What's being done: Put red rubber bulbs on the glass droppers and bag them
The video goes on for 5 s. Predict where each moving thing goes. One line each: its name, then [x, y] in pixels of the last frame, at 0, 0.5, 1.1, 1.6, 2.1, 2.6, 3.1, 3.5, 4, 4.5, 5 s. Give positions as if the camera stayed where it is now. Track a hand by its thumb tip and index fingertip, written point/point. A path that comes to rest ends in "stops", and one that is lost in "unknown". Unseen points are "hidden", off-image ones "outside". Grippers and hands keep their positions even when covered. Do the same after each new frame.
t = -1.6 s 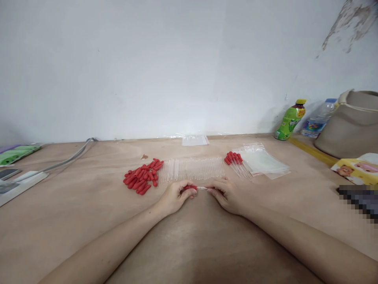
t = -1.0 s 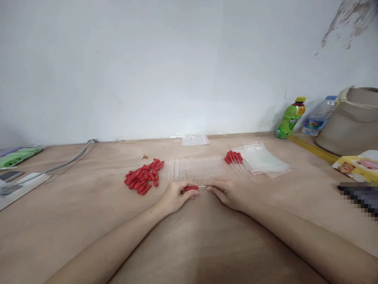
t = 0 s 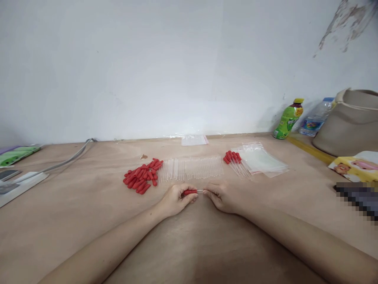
red rubber bulb: [191, 192] [190, 190] [238, 156] [238, 157] [238, 157] hidden hidden hidden hidden hidden hidden
clear glass dropper: [203, 192] [203, 190] [244, 164] hidden hidden hidden hidden hidden hidden hidden hidden
clear glass dropper: hidden hidden hidden hidden hidden hidden [219, 156] [205, 177] [208, 178] [207, 183] [203, 188]
left hand: [197, 195]/[199, 196] [196, 194]/[198, 187] [194, 192]/[195, 186] [194, 193]/[196, 187] [194, 193]/[196, 188] [194, 194]/[196, 189] [193, 189]/[193, 185] [154, 159]/[155, 158] [155, 159]/[155, 164] [193, 190]/[195, 185] [194, 190]/[197, 192]
right hand: [206, 193]/[206, 197] [205, 192]/[209, 200] [238, 160]/[242, 167] [232, 162]/[240, 172] [226, 164]/[232, 172] [224, 162]/[226, 167] [222, 163]/[223, 164] [215, 182]/[207, 178] [216, 180]/[212, 180] [213, 184]/[210, 184] [210, 190]/[204, 190]

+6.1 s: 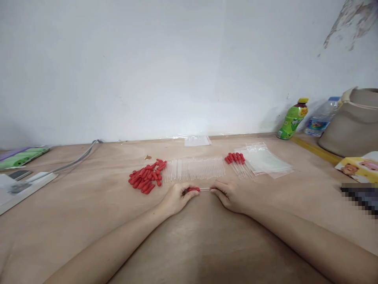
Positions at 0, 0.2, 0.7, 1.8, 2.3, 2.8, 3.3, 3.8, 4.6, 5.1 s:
red rubber bulb: [194, 189] [194, 191] [194, 192] [194, 190] [233, 151] [232, 153] [232, 153] hidden hidden hidden
clear glass dropper: [207, 189] [206, 190] [206, 191] [206, 193] [239, 159] hidden hidden hidden hidden hidden
left hand: [198, 191]/[200, 192] [198, 193]/[200, 193] [199, 194]/[201, 194] [195, 192]/[199, 183] [194, 193]/[198, 178] [194, 193]/[198, 181] [195, 193]/[199, 182] [195, 193]/[199, 185] [159, 159]/[163, 160] [162, 150]/[164, 147]
right hand: [214, 190]/[211, 193] [213, 191]/[209, 194] [210, 192]/[208, 196] [209, 193]/[211, 199] [237, 158]/[241, 164] [234, 161]/[238, 170] [232, 160]/[238, 165] [225, 164]/[226, 164] [221, 192]/[209, 186] [221, 191]/[212, 188]

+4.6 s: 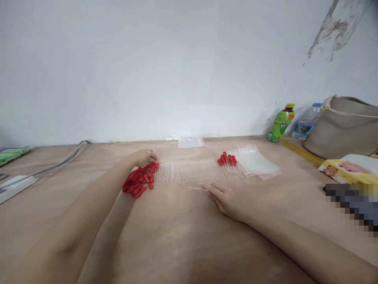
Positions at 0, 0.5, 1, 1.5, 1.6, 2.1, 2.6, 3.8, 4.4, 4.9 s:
red rubber bulb: hidden [154, 149] [185, 190] [186, 189] [186, 190] [187, 198] [185, 194] [203, 165] [218, 159] hidden
clear glass dropper: [199, 189] [201, 190] [200, 186] [199, 187] [198, 188] [198, 196] [199, 192] [213, 173] [221, 168] hidden
left hand: [151, 161]/[155, 162] [154, 152]/[156, 149] [188, 196]/[183, 192] [188, 195]/[186, 190] [189, 195]/[188, 188] [191, 199]/[195, 200] [190, 198]/[192, 192] [186, 196]/[187, 183] [186, 198]/[189, 192] [186, 199]/[189, 194]
right hand: [213, 195]/[202, 189] [214, 193]/[205, 191] [207, 187]/[203, 188] [206, 189]/[201, 191] [205, 190]/[200, 192] [204, 195]/[198, 198] [207, 194]/[201, 192] [215, 176]/[215, 181] [221, 165]/[224, 171] [218, 165]/[223, 171]

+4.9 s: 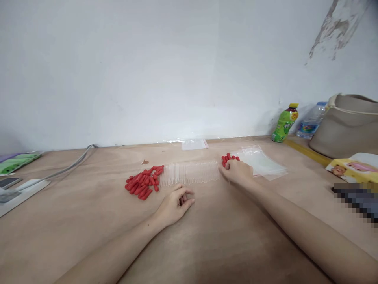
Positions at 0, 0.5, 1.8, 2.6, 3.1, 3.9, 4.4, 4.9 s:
red rubber bulb: hidden hidden [159, 169] [183, 185] [188, 192] [193, 199] [189, 193] [192, 198]
clear glass dropper: hidden hidden [206, 184] [208, 183] [202, 191] [203, 197] stops
left hand: [192, 200]/[194, 195] [193, 200]/[195, 197] [162, 170]/[159, 171] [183, 186]/[183, 183] [191, 193]/[195, 193] [194, 200]/[198, 200] [192, 196]/[195, 193] [194, 201]/[198, 199]
right hand: [223, 165]/[227, 171] [220, 168]/[222, 167] [214, 188]/[207, 185] [215, 186]/[212, 186] [211, 193]/[205, 193] [210, 195]/[202, 196] stops

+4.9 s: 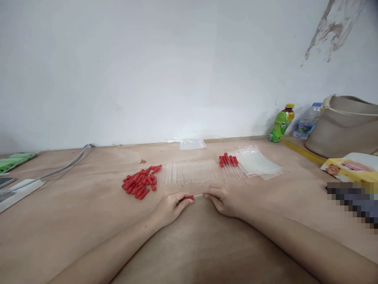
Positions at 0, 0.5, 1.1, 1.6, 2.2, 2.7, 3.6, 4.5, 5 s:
red rubber bulb: [189, 198] [188, 201] [193, 188] [232, 155] hidden hidden hidden hidden hidden
clear glass dropper: [200, 196] [201, 199] [204, 193] [238, 163] hidden hidden hidden hidden hidden
red rubber bulb: hidden hidden hidden hidden hidden hidden [160, 157] [188, 191] [189, 196]
clear glass dropper: hidden hidden hidden hidden hidden [213, 164] [210, 183] [201, 191] [201, 196]
left hand: [191, 200]/[195, 199] [192, 203]/[195, 201] [185, 193]/[187, 183] [185, 194]/[187, 189] [185, 193]/[186, 192] [172, 177]/[172, 179] [165, 161]/[166, 158] [189, 191]/[190, 191] [192, 198]/[194, 197]
right hand: [209, 197]/[201, 197] [206, 199]/[204, 204] [207, 191]/[210, 197] [235, 160]/[238, 166] [224, 164]/[227, 169] [218, 167]/[218, 168] [218, 186]/[218, 187] [211, 195]/[206, 194] [210, 198]/[205, 201]

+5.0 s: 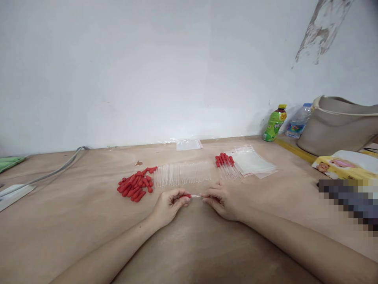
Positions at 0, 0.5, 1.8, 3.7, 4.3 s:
left hand: [189, 198]/[191, 198] [191, 203]/[193, 203] [188, 205]/[191, 204] [188, 202]/[189, 200] [157, 167]/[155, 167]
right hand: [206, 199]/[202, 201] [207, 199]/[204, 202] [202, 200]/[207, 210] [208, 166]/[209, 168] [208, 190]/[201, 190]

